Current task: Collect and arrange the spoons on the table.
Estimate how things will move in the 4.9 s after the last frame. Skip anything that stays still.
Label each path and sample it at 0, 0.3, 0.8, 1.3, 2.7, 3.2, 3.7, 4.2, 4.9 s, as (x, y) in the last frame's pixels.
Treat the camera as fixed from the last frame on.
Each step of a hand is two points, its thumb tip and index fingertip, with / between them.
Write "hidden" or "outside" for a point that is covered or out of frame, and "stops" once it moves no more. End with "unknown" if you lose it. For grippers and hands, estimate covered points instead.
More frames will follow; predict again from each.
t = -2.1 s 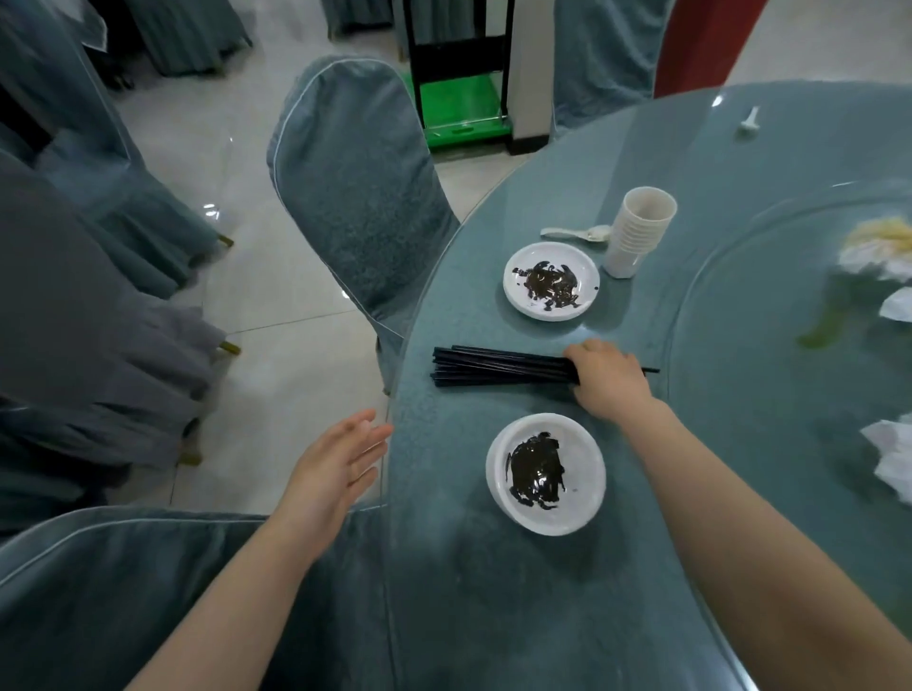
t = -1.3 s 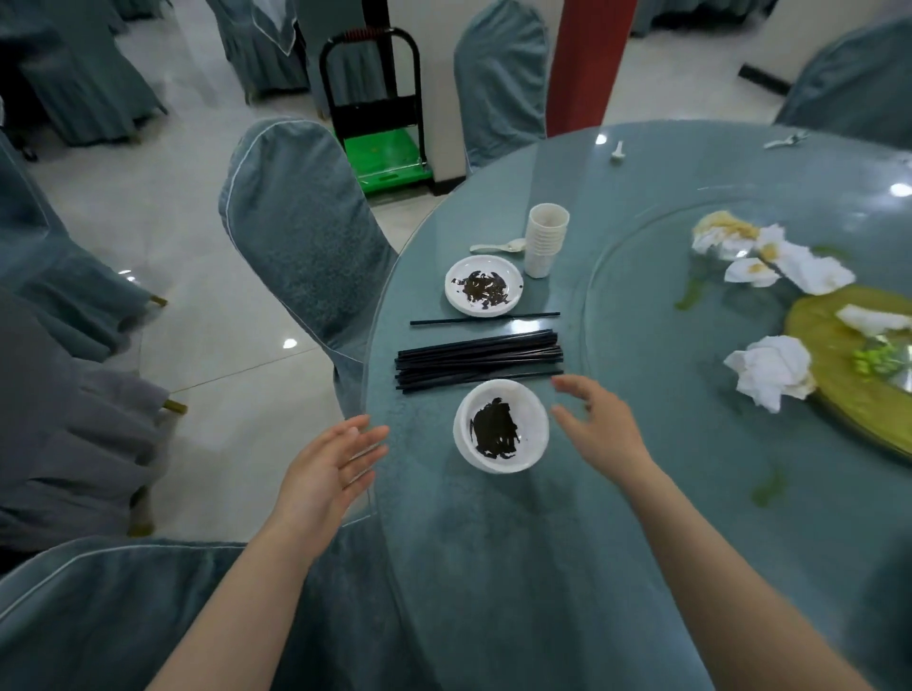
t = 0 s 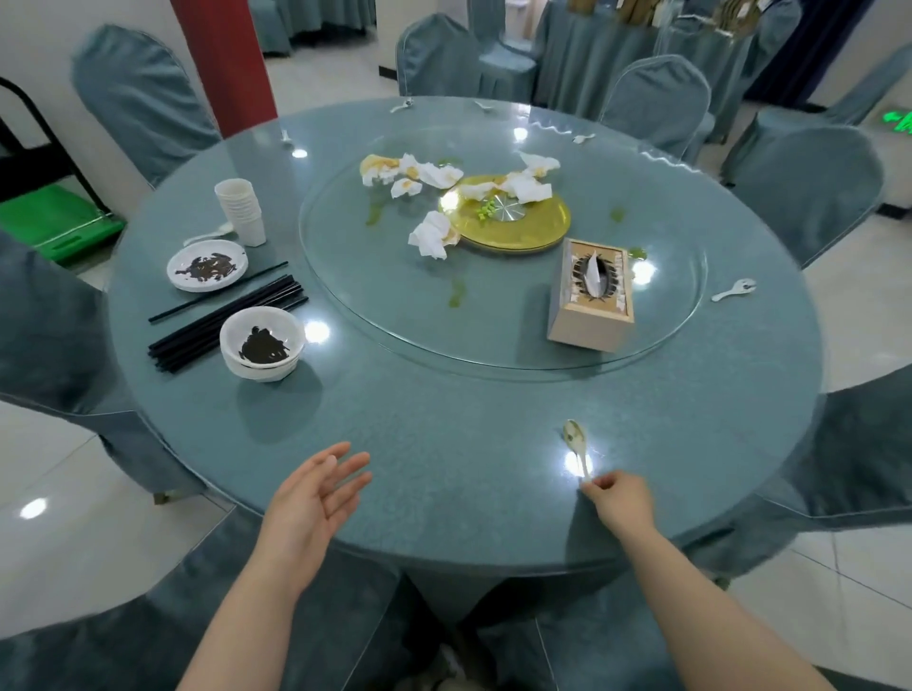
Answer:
white spoon with green stains: (577, 446) (536, 451) (553, 556) outside outside outside outside outside outside
white spoon with dark specks: (735, 289) (735, 289) (735, 289) (735, 289) (735, 289) (735, 289) (735, 289) (735, 289) (778, 287)
left hand: (333, 457)/(351, 444) (373, 484)/(383, 471) (553, 584)/(558, 585) outside outside outside outside outside outside
right hand: (582, 484)/(589, 494) (563, 510)/(555, 505) (576, 652)/(578, 652) outside outside outside outside (796, 288)/(775, 287) (789, 280)/(781, 285)

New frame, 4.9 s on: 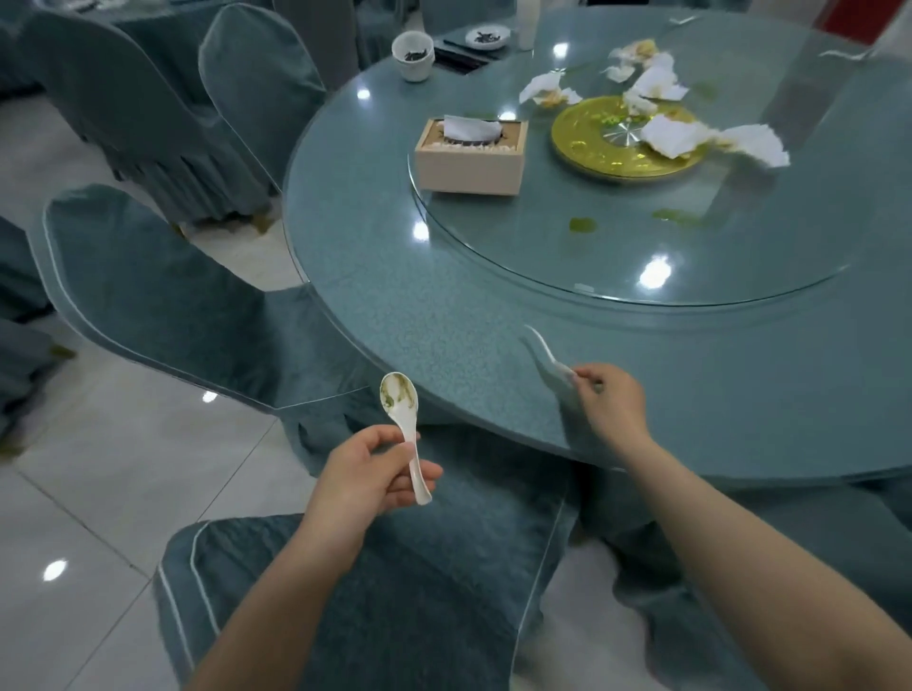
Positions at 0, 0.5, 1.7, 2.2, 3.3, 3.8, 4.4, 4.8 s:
white spoon with green stains: (406, 427) (545, 582) hidden hidden hidden hidden hidden hidden
white spoon with dark specks: (553, 358) (752, 593) hidden hidden outside outside outside outside
left hand: (408, 444)/(413, 439) (552, 633)/(555, 599) unknown
right hand: (570, 375)/(567, 376) (813, 599)/(795, 592) unknown

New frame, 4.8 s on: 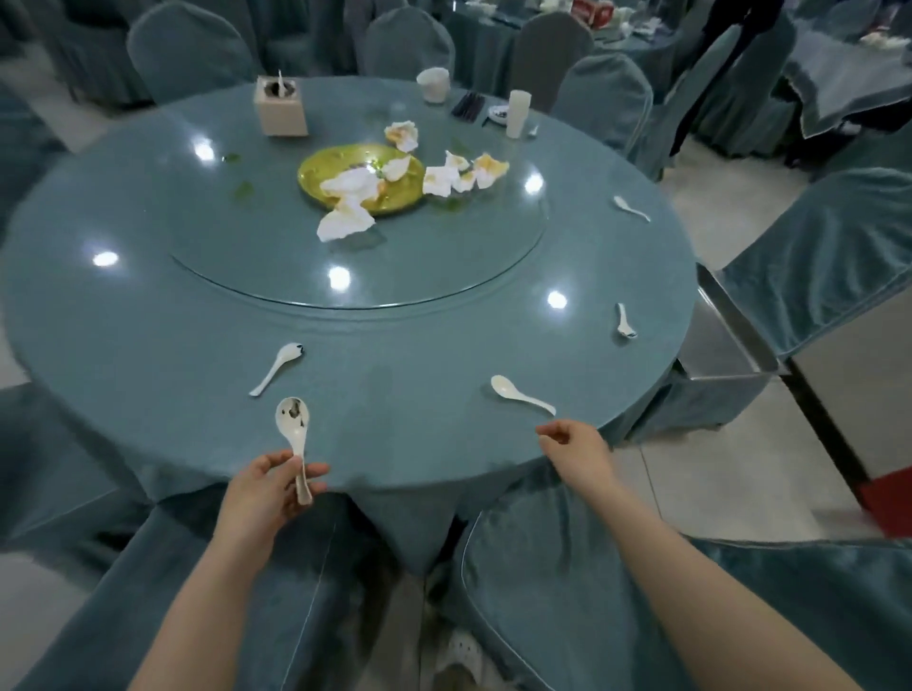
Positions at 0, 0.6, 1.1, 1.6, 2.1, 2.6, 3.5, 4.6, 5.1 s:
white spoon with dark specks: (296, 440) (257, 433) (191, 401) (165, 419) (223, 393) (340, 362) hidden hidden hidden
plain white spoon: (519, 395) (488, 398) (384, 346) hidden hidden hidden hidden hidden hidden
white spoon with dark spots: (278, 366) (278, 366) (278, 366) (273, 372) (326, 367) (348, 367) (499, 352) (525, 353) (489, 420)
white spoon with heavy dark sauce: (624, 322) (624, 322) (624, 322) (624, 322) (624, 322) (624, 322) (624, 322) (602, 365) (595, 415)
left hand: (298, 458)/(304, 454) (259, 450)/(259, 446) (195, 416)/(196, 411) (168, 434)/(171, 427) (222, 410)/(226, 403) (337, 384)/(339, 381) (487, 363)/(489, 362) (511, 368)/(518, 366) (473, 440)/(479, 437)
right hand: (543, 438)/(534, 432) (491, 394)/(490, 394) (384, 353)/(379, 345) (268, 367)/(299, 341) (328, 357)/(316, 365) (348, 359)/(358, 348) (501, 350)/(509, 347) (597, 373)/(601, 378) (579, 412)/(601, 434)

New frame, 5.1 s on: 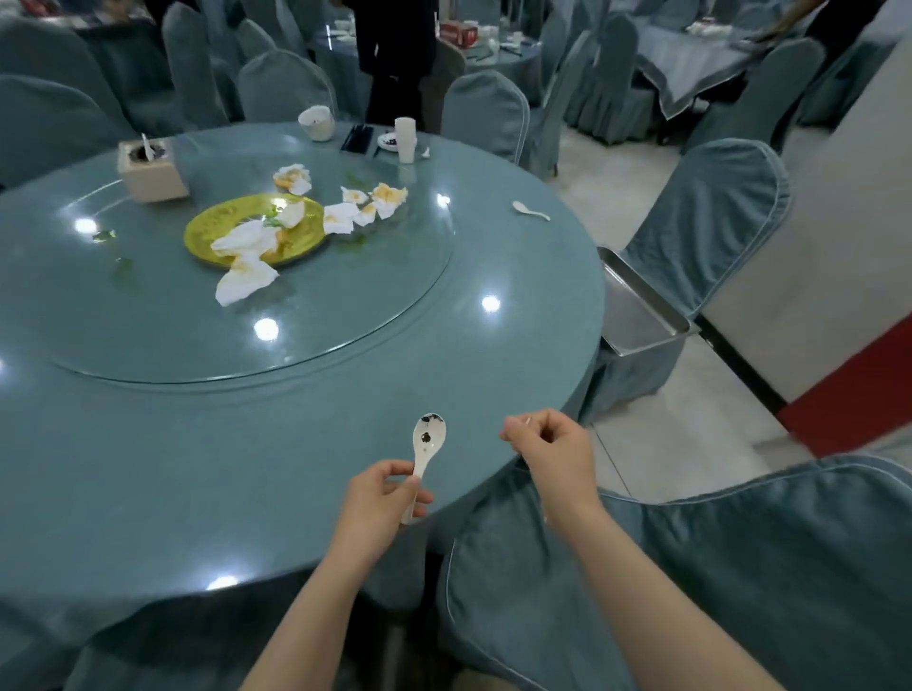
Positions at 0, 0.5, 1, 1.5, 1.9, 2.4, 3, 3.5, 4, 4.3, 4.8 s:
white spoon with dark spots: (423, 456) (742, 565) outside outside hidden hidden hidden hidden hidden hidden hidden
white spoon with heavy dark sauce: (524, 423) (809, 616) outside outside outside outside (763, 210) (616, 202) (523, 226) (501, 234) (544, 211)
plain white spoon: (530, 211) (530, 211) (530, 211) (530, 211) (530, 211) (530, 211) (530, 211) (530, 211) (530, 211) (525, 209) (568, 191)
left hand: (413, 479)/(418, 476) (675, 560)/(685, 555) outside outside outside outside (781, 221)/(785, 213) (634, 208)/(630, 204) (538, 232)/(536, 224) (515, 238)/(513, 234) (553, 212)/(550, 208)
right hand: (507, 425)/(531, 442) (846, 590)/(882, 565) outside outside outside outside (843, 226)/(839, 225) (663, 207)/(660, 204) (558, 216)/(555, 215) (540, 218)/(539, 220) (585, 209)/(588, 205)

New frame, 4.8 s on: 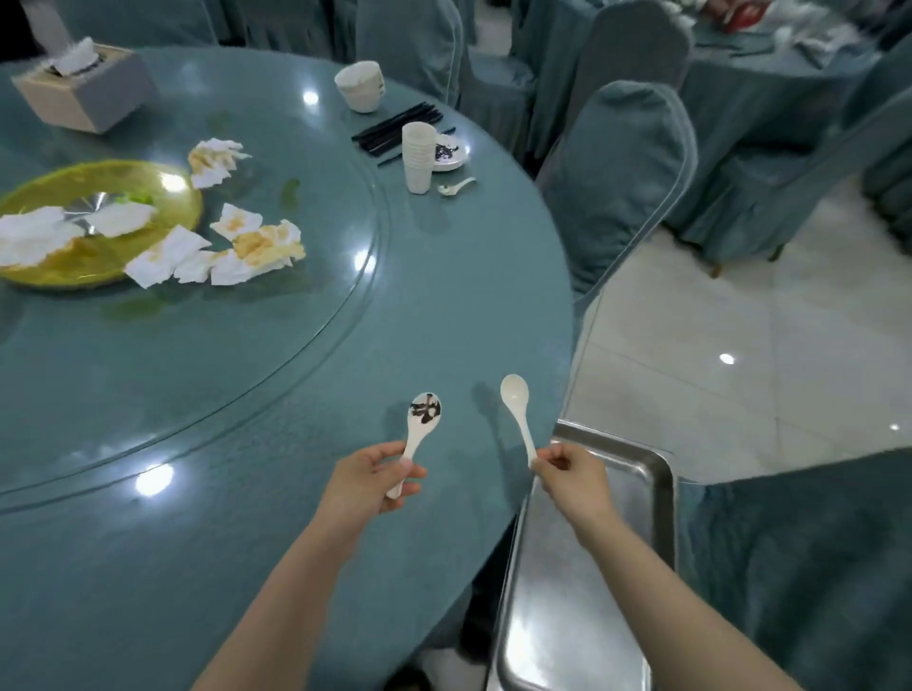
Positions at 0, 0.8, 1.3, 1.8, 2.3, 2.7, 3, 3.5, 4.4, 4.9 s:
white spoon with heavy dark sauce: (416, 435) outside outside hidden hidden hidden hidden hidden hidden hidden
plain white spoon: (520, 412) outside outside outside outside outside outside outside (694, 130) (534, 148)
left hand: (407, 460)/(411, 446) outside outside outside outside outside outside (882, 236)/(884, 228) (640, 172)/(644, 171) (524, 202)/(492, 205)
right hand: (533, 464)/(534, 465) outside outside outside outside outside outside (893, 231)/(889, 228) (651, 160)/(638, 167) (518, 175)/(517, 183)

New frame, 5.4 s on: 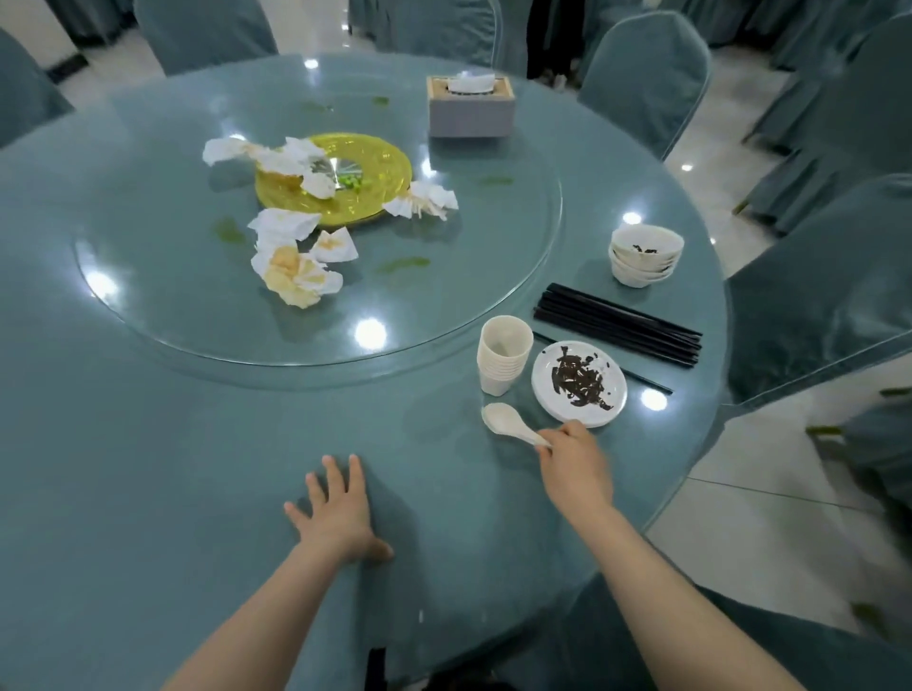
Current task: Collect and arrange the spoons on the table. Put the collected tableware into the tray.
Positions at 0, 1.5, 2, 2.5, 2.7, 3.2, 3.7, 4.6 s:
plain white spoon: (514, 426) (510, 444) stops
rectangular steel tray: outside outside outside outside outside outside outside (130, 538)
left hand: (396, 548)/(348, 452) outside outside outside outside outside unknown
right hand: (540, 441)/(537, 436) outside outside outside outside outside outside (294, 519)/(259, 482)

